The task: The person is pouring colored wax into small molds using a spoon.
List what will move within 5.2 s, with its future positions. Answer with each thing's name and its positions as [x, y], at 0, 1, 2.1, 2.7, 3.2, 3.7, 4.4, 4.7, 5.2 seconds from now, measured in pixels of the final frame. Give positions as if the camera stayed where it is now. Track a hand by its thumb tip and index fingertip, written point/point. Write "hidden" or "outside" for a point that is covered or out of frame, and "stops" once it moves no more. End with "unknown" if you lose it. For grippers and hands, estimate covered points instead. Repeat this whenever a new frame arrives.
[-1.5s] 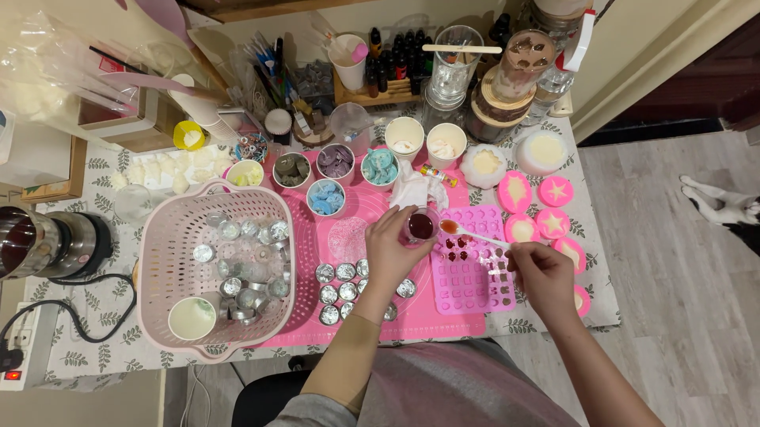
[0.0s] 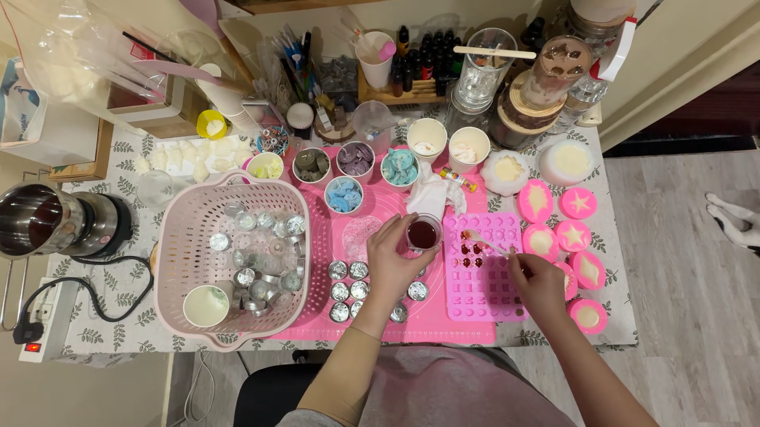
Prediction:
small clear plastic cup of red wax: [422, 234] [438, 239] [445, 236] [427, 232] [427, 232] [428, 233] [429, 234] [431, 237] [448, 242]
white plastic spoon: [489, 244] [483, 243] [476, 242] [493, 243] [490, 246] [489, 246] [488, 249] [507, 240] [473, 252]
left hand: [435, 249]/[412, 218] [450, 257]/[434, 220] [458, 256]/[442, 217] [441, 247]/[420, 216] [440, 248]/[419, 217] [442, 248]/[420, 216] [442, 250]/[421, 218] [442, 252]/[424, 221] [456, 262]/[442, 223]
right hand: [512, 259]/[515, 259] [523, 266]/[518, 267] [517, 255]/[506, 260] [525, 258]/[517, 263] [518, 260]/[516, 263] [510, 263]/[513, 261] [509, 269]/[510, 268] [543, 254]/[535, 263] [505, 263]/[509, 264]

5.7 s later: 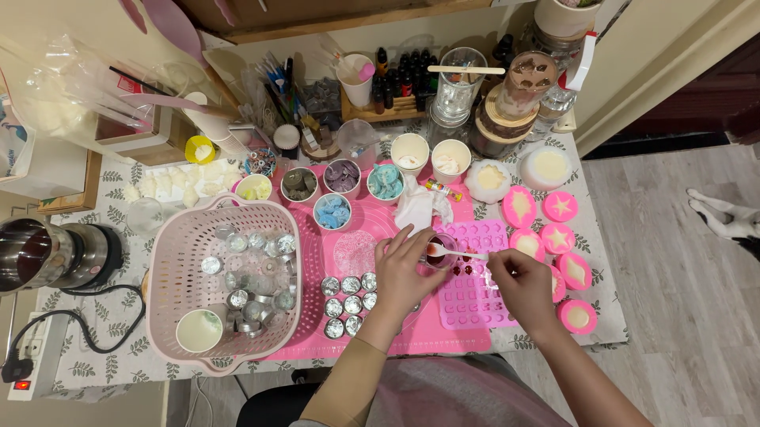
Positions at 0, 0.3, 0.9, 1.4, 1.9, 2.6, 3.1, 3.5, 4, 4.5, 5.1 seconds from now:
small clear plastic cup of red wax: [439, 250] [427, 246] [412, 244] [412, 246] [414, 247] [425, 247] [430, 246] [445, 248] [445, 251] [434, 244] [426, 239]
white plastic spoon: [458, 254] [466, 250] [487, 250] [483, 251] [481, 252] [487, 251] [493, 249] [475, 254] [461, 255] [464, 248] [493, 247]
left hand: [447, 269]/[433, 233] [441, 263]/[422, 230] [425, 258]/[404, 229] [425, 261]/[403, 231] [428, 261]/[404, 231] [437, 263]/[416, 230] [441, 263]/[424, 230] [450, 266]/[440, 232] [449, 266]/[439, 231] [443, 262]/[429, 226] [439, 255]/[420, 225]
right hand: [491, 258]/[490, 269] [507, 256]/[501, 263] [521, 262]/[514, 266] [509, 262]/[509, 264] [507, 262]/[506, 265] [509, 269]/[512, 268] [520, 268]/[523, 268] [512, 264]/[511, 267] [485, 259]/[488, 270] [501, 256]/[494, 262] [528, 258]/[521, 267]

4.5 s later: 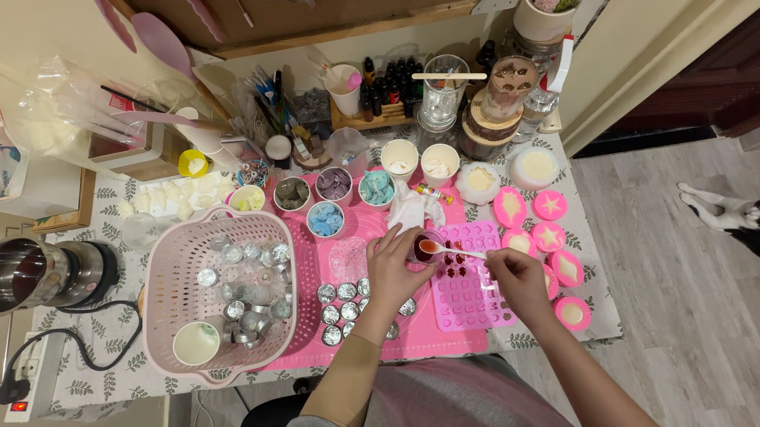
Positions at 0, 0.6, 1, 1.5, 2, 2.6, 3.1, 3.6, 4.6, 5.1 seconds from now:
small clear plastic cup of red wax: [425, 248] [417, 243] [414, 247] [414, 249] [414, 250] [412, 250] [413, 250] [426, 253] [427, 255] [409, 250]
white plastic spoon: [455, 250] [484, 248] [483, 254] [482, 256] [482, 255] [479, 256] [490, 247] [458, 257] [455, 258] [484, 250]
left hand: [435, 265]/[419, 230] [431, 258]/[411, 229] [429, 260]/[407, 231] [428, 264]/[407, 234] [427, 264]/[407, 234] [426, 263]/[404, 233] [427, 264]/[407, 234] [439, 271]/[421, 235] [437, 272]/[421, 237] [423, 265]/[402, 235]
right hand: [491, 257]/[485, 264] [518, 258]/[512, 267] [513, 264]/[508, 274] [510, 267]/[508, 275] [507, 265]/[508, 270] [498, 270]/[502, 269] [517, 261]/[515, 266] [492, 267]/[495, 272] [491, 266]/[487, 274] [517, 261]/[509, 270]

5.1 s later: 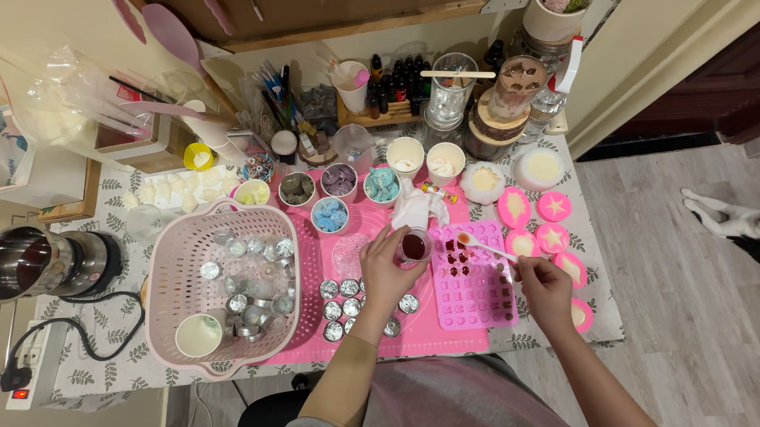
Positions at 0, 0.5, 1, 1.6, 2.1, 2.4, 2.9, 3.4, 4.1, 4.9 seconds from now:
small clear plastic cup of red wax: [413, 246] [412, 248] [412, 249] [416, 247] [418, 248] [429, 244] [440, 241] [444, 234] [434, 234] [424, 237]
white plastic spoon: [488, 248] [489, 253] [487, 253] [485, 256] [499, 248] [480, 249] [456, 242] [459, 237] [474, 236] [501, 251]
left hand: [427, 261]/[407, 230] [424, 263]/[404, 234] [424, 263]/[405, 234] [427, 263]/[409, 233] [430, 264]/[412, 232] [439, 262]/[426, 226] [449, 256]/[437, 220] [451, 250]/[439, 215] [448, 251]/[430, 217] [437, 252]/[417, 221]
right hand: [522, 259]/[513, 268] [516, 264]/[516, 268] [510, 266]/[513, 267] [503, 272]/[508, 271] [532, 263]/[525, 276] [522, 260]/[517, 266] [484, 248]/[490, 255] [486, 240]/[483, 252] [514, 243]/[507, 255] [532, 263]/[526, 273]

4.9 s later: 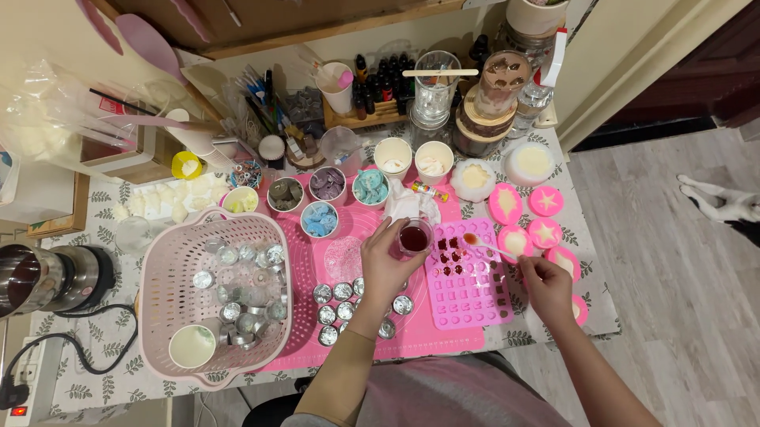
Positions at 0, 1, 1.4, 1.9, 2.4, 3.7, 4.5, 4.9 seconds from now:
small clear plastic cup of red wax: [413, 238] [411, 240] [412, 241] [420, 244] [430, 247] [406, 246] stops
white plastic spoon: [492, 248] [487, 249] [485, 248] [465, 246] [446, 252] [489, 246] [488, 252] [485, 252]
left hand: [427, 253]/[405, 223] [425, 255]/[403, 223] [424, 257]/[404, 225] [430, 262]/[417, 227] [434, 266]/[423, 230] [421, 259]/[399, 230] stops
right hand: [523, 259]/[518, 270] [504, 257]/[511, 264] [502, 261]/[509, 265] [504, 258]/[503, 264] [466, 260]/[470, 264] [523, 257]/[517, 267] [516, 264]/[516, 266] [510, 264]/[512, 264]

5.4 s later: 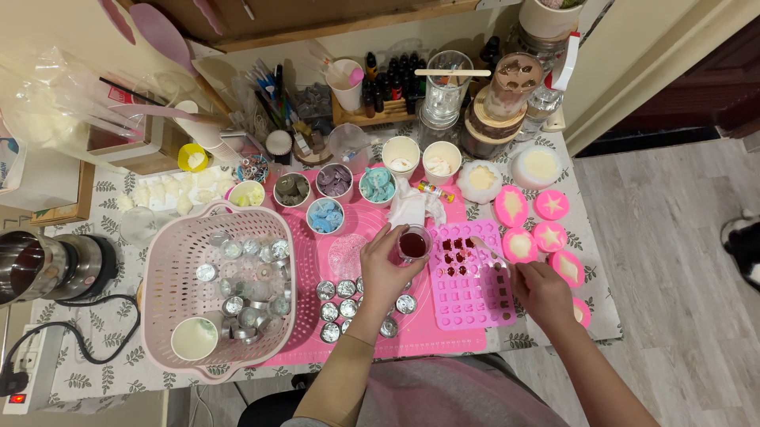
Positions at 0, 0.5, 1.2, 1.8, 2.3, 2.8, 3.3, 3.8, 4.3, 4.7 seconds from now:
small clear plastic cup of red wax: [412, 244] [420, 243] [443, 247] [448, 248] [444, 246] [435, 243] [425, 240] [425, 239] [420, 240] [419, 242]
white plastic spoon: [492, 251] [506, 244] [458, 251] [463, 254] [479, 253] [501, 256] [507, 264] [503, 266] [499, 262] [497, 263]
left hand: [426, 259]/[406, 229] [432, 258]/[414, 227] [449, 264]/[439, 227] [449, 267]/[441, 231] [454, 266]/[440, 230] [448, 257]/[429, 226] [441, 254]/[418, 223] [440, 253]/[418, 223] [435, 255]/[413, 223] [434, 257]/[412, 226]
right hand: [512, 271]/[518, 267] [541, 257]/[534, 267] [486, 255]/[489, 263] [494, 256]/[489, 270] [518, 260]/[512, 273] [540, 266]/[530, 278] [541, 275]/[533, 285] [534, 277]/[528, 283] [529, 271]/[528, 280] [516, 275]/[521, 276]

